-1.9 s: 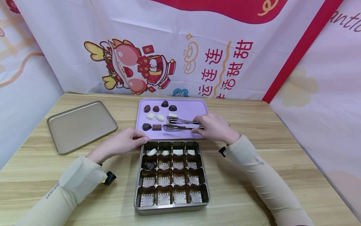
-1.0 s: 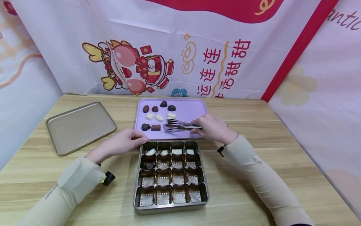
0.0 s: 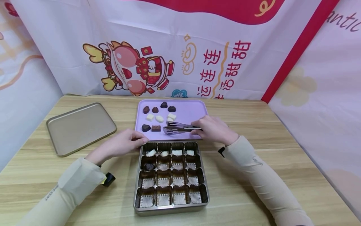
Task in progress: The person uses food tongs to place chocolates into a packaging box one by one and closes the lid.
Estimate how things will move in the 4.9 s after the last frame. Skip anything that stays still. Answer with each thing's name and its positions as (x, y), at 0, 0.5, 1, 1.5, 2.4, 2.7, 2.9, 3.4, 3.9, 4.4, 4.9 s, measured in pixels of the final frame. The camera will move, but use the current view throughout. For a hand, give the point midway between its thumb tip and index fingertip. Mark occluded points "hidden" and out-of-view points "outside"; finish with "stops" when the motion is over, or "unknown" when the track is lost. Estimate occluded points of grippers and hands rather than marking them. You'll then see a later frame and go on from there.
metal food tongs: (183, 128) (185, 128) (187, 126) (189, 124) (187, 134) (186, 140) (185, 145) (183, 151) stops
dark chocolate piece: (169, 129) (171, 129) (172, 128) (173, 126) (166, 138) (164, 147) (164, 152) (163, 160) (163, 161) (163, 162) (165, 164)
right hand: (191, 133) (193, 133) (195, 131) (195, 126) (195, 135) (193, 141) (193, 145) (196, 151) (194, 151) (192, 151) (191, 150)

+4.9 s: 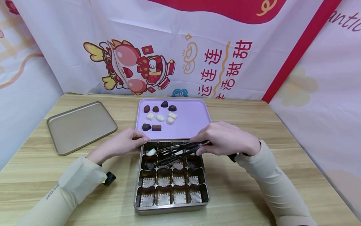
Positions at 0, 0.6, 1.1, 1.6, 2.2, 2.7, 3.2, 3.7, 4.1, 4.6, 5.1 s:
metal food tongs: (182, 151) (187, 135) (180, 118) (168, 121) (174, 121) (188, 120) (196, 120) (200, 127) (200, 139) (196, 148) (195, 149)
brown rectangular chocolate: (157, 127) (157, 127) (157, 127) (156, 128) (163, 127) (175, 125) (183, 124) (183, 132) (180, 147) (178, 158) (178, 161)
right hand: (192, 150) (192, 135) (186, 122) (176, 122) (181, 125) (191, 123) (200, 122) (205, 129) (206, 140) (206, 150) (202, 150)

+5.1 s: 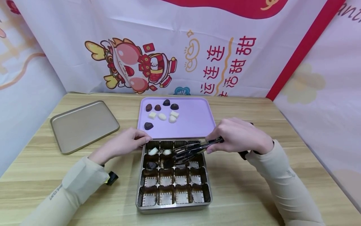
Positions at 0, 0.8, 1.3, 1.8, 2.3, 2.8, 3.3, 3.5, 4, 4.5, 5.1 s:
metal food tongs: (197, 148) (197, 140) (195, 130) (180, 120) (161, 122) (162, 122) (173, 117) (177, 116) (189, 118) (200, 127) (214, 137)
dark heart-shaped chocolate: (148, 126) (148, 126) (148, 126) (148, 126) (148, 126) (150, 126) (159, 120) (163, 119) (173, 120) (182, 129) (194, 142)
right hand: (204, 150) (202, 141) (200, 131) (187, 121) (169, 125) (170, 125) (181, 121) (187, 121) (194, 121) (207, 129) (220, 140)

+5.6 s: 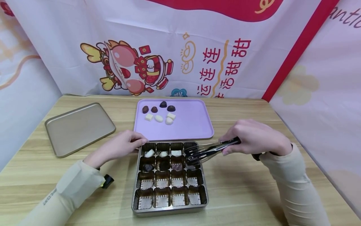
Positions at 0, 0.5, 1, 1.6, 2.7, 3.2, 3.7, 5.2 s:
metal food tongs: (211, 150) (210, 151) (209, 139) (204, 131) (182, 114) (183, 114) (186, 114) (183, 110)
right hand: (218, 151) (215, 152) (214, 142) (209, 134) (186, 119) (188, 121) (191, 120) (190, 117)

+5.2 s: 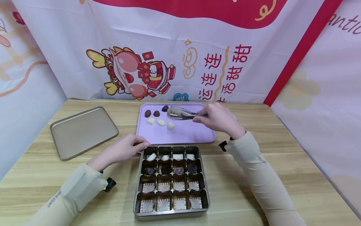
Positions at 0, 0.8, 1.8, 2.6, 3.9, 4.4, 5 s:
metal food tongs: (185, 114) (182, 129) (170, 154) (164, 167) (181, 119) (180, 125) (181, 126)
white square chocolate: (174, 114) (164, 135) (149, 170) (148, 186) stops
right hand: (192, 121) (188, 131) (180, 154) (172, 164) (190, 125) (187, 130) (189, 131)

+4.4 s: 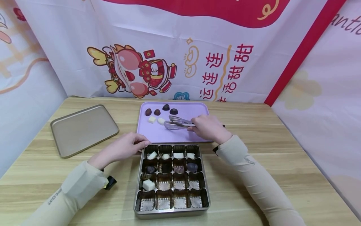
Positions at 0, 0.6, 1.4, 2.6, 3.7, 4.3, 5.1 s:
metal food tongs: (181, 124) (182, 125) (187, 123) (188, 141) (182, 169) (186, 154) (179, 114)
white rounded chocolate: (171, 124) (172, 125) (175, 125) (169, 145) (165, 178) (165, 184) (165, 184)
right hand: (188, 130) (190, 130) (195, 128) (203, 144) (195, 168) (198, 154) (186, 119)

